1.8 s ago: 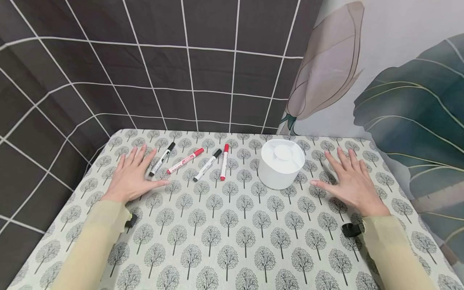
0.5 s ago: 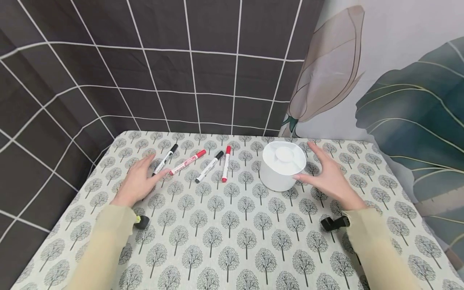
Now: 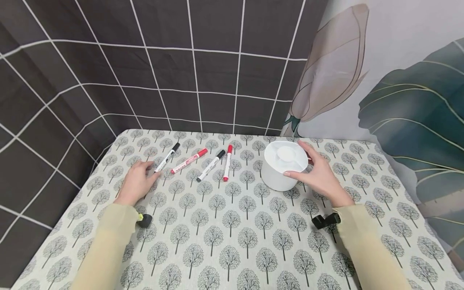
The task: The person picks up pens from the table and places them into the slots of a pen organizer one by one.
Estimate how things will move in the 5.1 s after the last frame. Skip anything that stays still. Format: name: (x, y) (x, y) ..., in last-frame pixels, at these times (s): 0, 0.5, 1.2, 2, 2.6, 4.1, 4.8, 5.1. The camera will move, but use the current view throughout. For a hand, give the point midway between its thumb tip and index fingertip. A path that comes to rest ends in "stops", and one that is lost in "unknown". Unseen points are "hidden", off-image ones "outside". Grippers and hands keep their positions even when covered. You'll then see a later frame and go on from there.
white marker with black cap: (167, 158) (168, 158) (166, 150) (190, 136) (216, 132) (275, 162) stops
left hand: (158, 167) (158, 170) (153, 157) (176, 141) (200, 136) (244, 135) (208, 151) (204, 162)

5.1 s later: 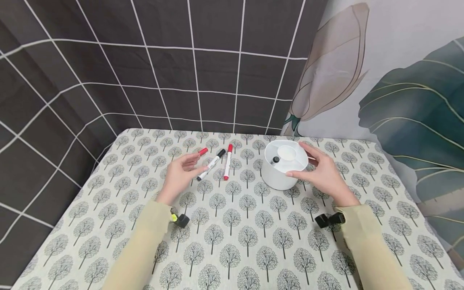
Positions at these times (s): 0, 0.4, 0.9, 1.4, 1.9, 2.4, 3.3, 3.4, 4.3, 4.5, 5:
white marker with black cap: (212, 164) (212, 164) (211, 164) (209, 159) (211, 153) (223, 140) (259, 139) (262, 141) (288, 138) stops
left hand: (205, 161) (207, 172) (206, 174) (200, 167) (199, 157) (210, 144) (250, 129) (255, 129) (213, 140) (197, 143) (183, 157)

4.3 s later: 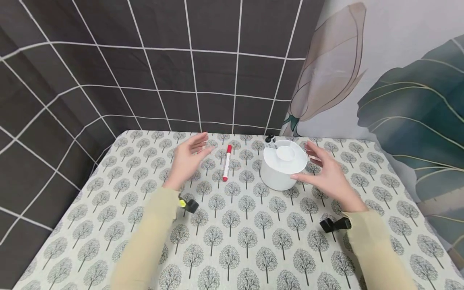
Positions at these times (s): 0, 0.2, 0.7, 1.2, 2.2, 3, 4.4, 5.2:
red-capped marker with red label: (191, 159) (191, 159) (191, 159) (187, 160) (188, 159) (194, 155) (243, 134) (265, 141)
left hand: (212, 140) (196, 145) (182, 158) (181, 166) (180, 167) (186, 160) (234, 130) (268, 128)

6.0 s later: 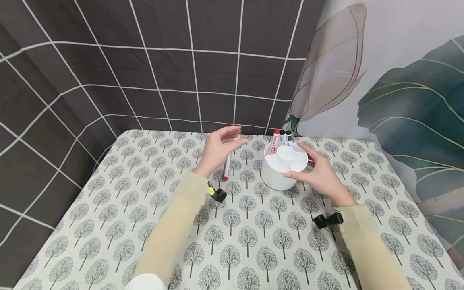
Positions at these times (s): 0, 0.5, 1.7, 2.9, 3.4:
white marker with red cap: (227, 166) (227, 166) (231, 160) (229, 158) (220, 148)
left hand: (247, 134) (233, 149) (229, 171) (221, 163) (212, 150)

